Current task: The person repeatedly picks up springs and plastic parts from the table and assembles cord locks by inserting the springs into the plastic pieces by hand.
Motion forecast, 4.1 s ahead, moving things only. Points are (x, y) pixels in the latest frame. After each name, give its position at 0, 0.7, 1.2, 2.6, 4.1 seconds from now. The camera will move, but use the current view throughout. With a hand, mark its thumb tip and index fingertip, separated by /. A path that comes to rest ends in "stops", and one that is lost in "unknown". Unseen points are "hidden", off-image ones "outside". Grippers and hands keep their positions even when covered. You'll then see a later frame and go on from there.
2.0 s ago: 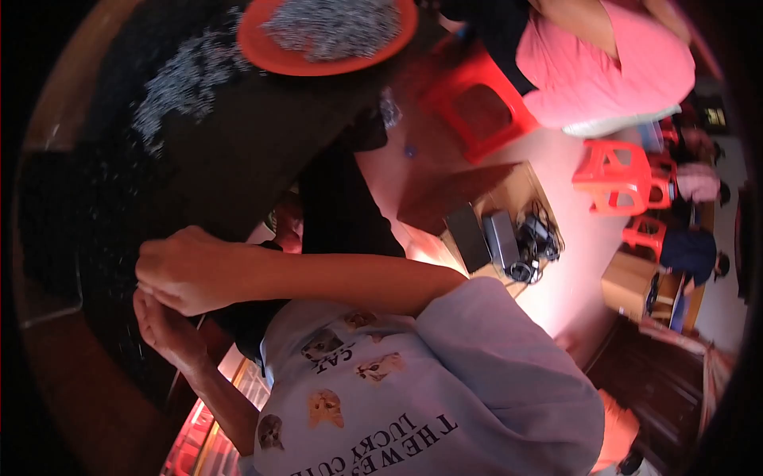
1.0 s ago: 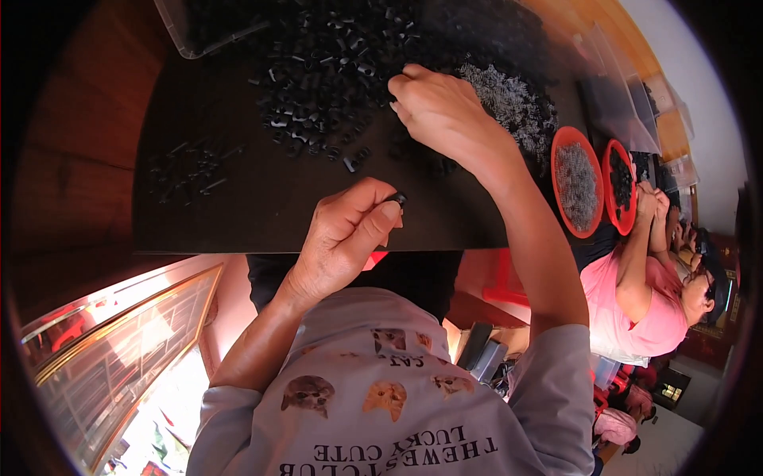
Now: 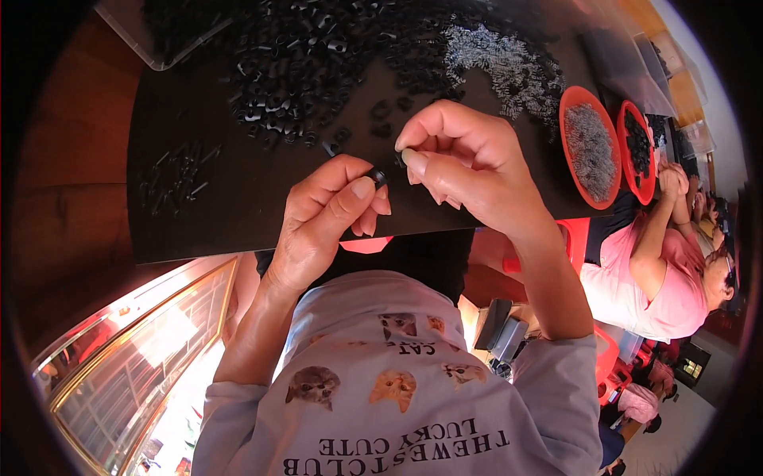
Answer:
black plastic cord lock body: (377, 178) (382, 179) (381, 177) hidden (424, 136)
small black cord lock plunger: (401, 158) (391, 173) (389, 171) hidden hidden
left hand: (364, 177)/(379, 187) (373, 179)/(388, 187) (377, 177)/(389, 187) (344, 161)/(356, 172) (373, 179)/(390, 175)
right hand: (413, 159)/(414, 153) (409, 171)/(409, 174) (407, 172)/(410, 177) (378, 187)/(394, 162) (419, 157)/(434, 98)

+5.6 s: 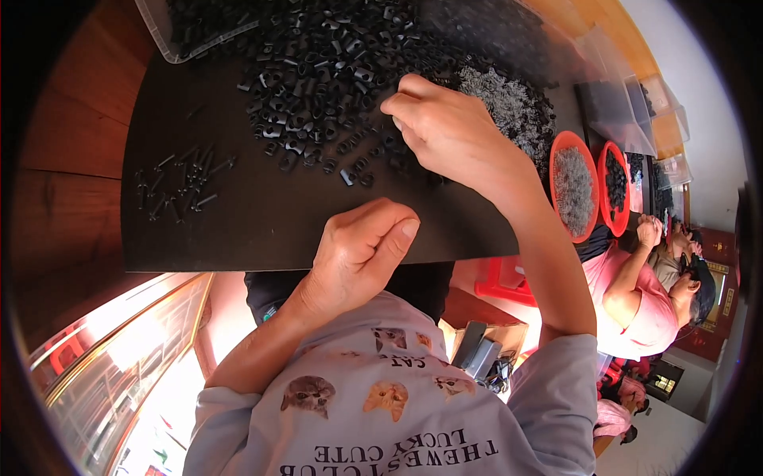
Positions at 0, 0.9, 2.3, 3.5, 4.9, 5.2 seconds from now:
black plastic cord lock body: hidden (390, 200) (397, 214) (398, 222) hidden hidden
right hand: (411, 122)/(397, 111) (404, 201)/(403, 194) (495, 111)/(488, 95) (417, 212)/(414, 207) (417, 222)/(420, 220) (425, 223)/(424, 220)

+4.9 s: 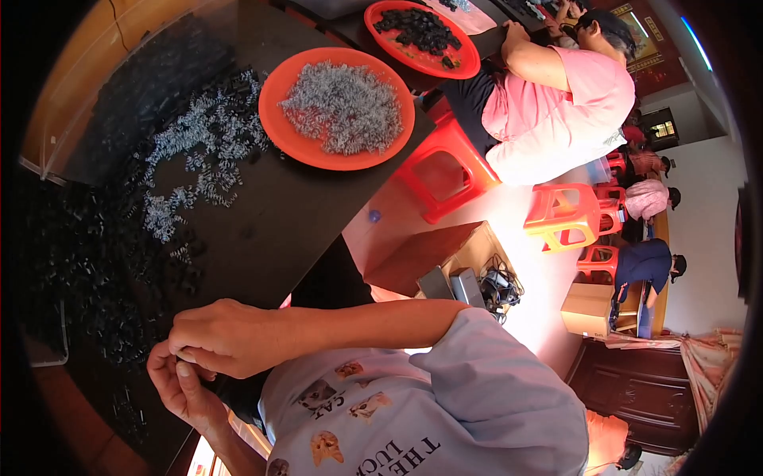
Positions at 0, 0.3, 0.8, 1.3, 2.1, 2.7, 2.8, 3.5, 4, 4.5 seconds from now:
black plastic cord lock body: hidden hidden hidden hidden (173, 367) (178, 365) (179, 366) (185, 367) (198, 352) (199, 348)
left hand: (175, 361)/(164, 339) (176, 364)/(183, 348) (179, 360)/(190, 349) (172, 366)/(182, 353) (158, 373)/(173, 355) (172, 370)/(190, 367) (172, 371)/(190, 368) (183, 373)/(198, 367) (196, 362)/(212, 357) (199, 357)/(208, 355)
right hand: (190, 354)/(189, 352) (191, 353)/(186, 354) (190, 349)/(192, 346) (187, 368)/(186, 366) (187, 373)/(178, 367) (151, 290)/(146, 275) (142, 276)/(137, 264) (147, 257)/(134, 252) (153, 257)/(153, 253) (138, 282)/(131, 281)

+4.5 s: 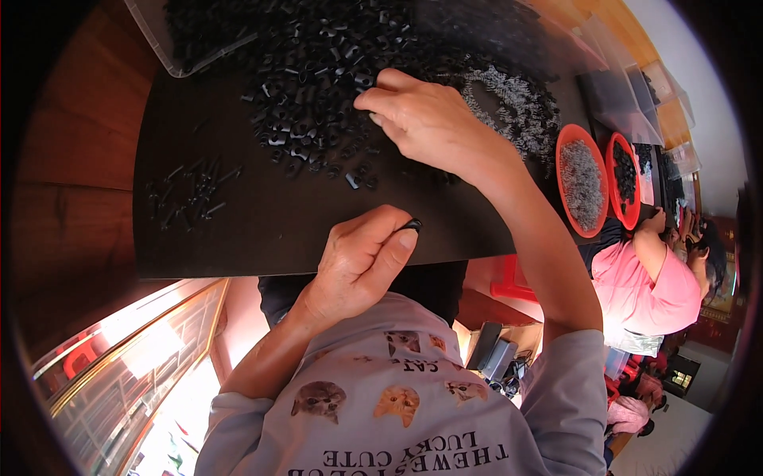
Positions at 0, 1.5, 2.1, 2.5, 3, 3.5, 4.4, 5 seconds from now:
black plastic cord lock body: (411, 226) (405, 220) (410, 221) (410, 220) (414, 224) (412, 224) (416, 212) (462, 165)
small black cord lock plunger: hidden hidden (434, 199) (422, 209) (420, 217) hidden hidden hidden
left hand: (407, 232)/(406, 238) (404, 228)/(403, 229) (405, 223)/(408, 234) (401, 225)/(411, 233) (408, 227)/(411, 238) (413, 230)/(412, 235) (400, 217)/(413, 219) (388, 215)/(401, 217)
right hand: (381, 119)/(370, 109) (416, 170)/(421, 165) (443, 206)/(433, 198) (440, 208)/(428, 202) (434, 216)/(432, 220) (436, 220)/(437, 222) (417, 238)/(432, 205) (449, 180)/(473, 147)

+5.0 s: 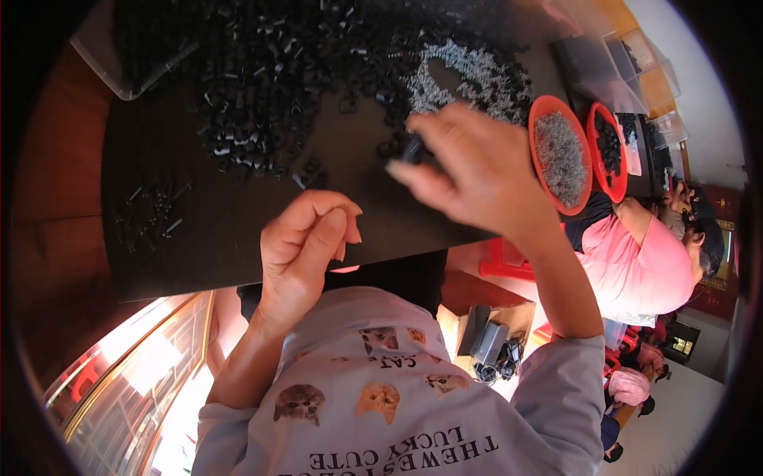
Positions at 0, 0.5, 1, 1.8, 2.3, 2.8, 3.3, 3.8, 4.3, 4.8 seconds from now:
black plastic cord lock body: hidden hidden hidden (373, 173) (354, 217) (345, 209) stops
small metal spring: hidden hidden hidden hidden hidden hidden hidden (456, 100) (448, 108) (439, 119)
right hand: (401, 167)/(423, 128) outside (373, 98)/(361, 89) (377, 185)/(382, 170) (400, 207)/(402, 192) (470, 93)/(459, 80) (462, 112)/(463, 106) (464, 109)/(456, 95) (454, 112)/(459, 106) (448, 122)/(447, 108)

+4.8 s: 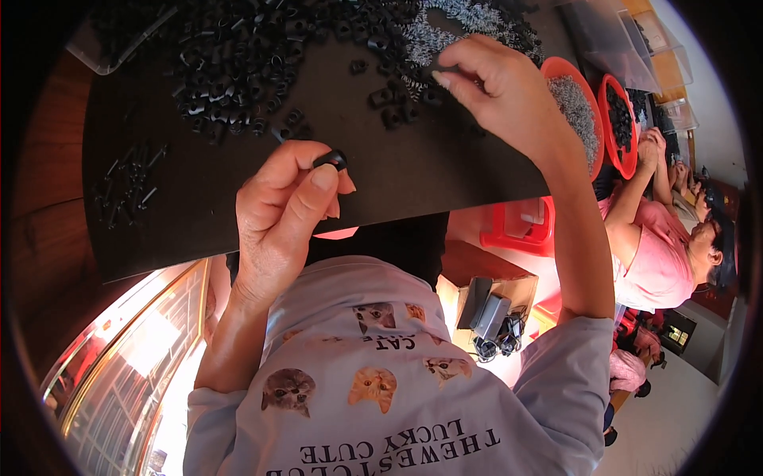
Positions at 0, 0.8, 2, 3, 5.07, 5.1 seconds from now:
black plastic cord lock body: (330, 161) (332, 162) (323, 164) (316, 151) (337, 166) (336, 166)
left hand: (327, 169)/(339, 165) (330, 171)/(341, 166) (311, 164)/(331, 169) (321, 161)/(342, 152) (335, 176)/(348, 180) (331, 174)/(346, 179)
right hand: (447, 72)/(446, 58) (448, 60)/(435, 36) (449, 80)/(441, 66) (366, 156)/(340, 140) (318, 86)/(328, 78) (327, 92)/(338, 83)

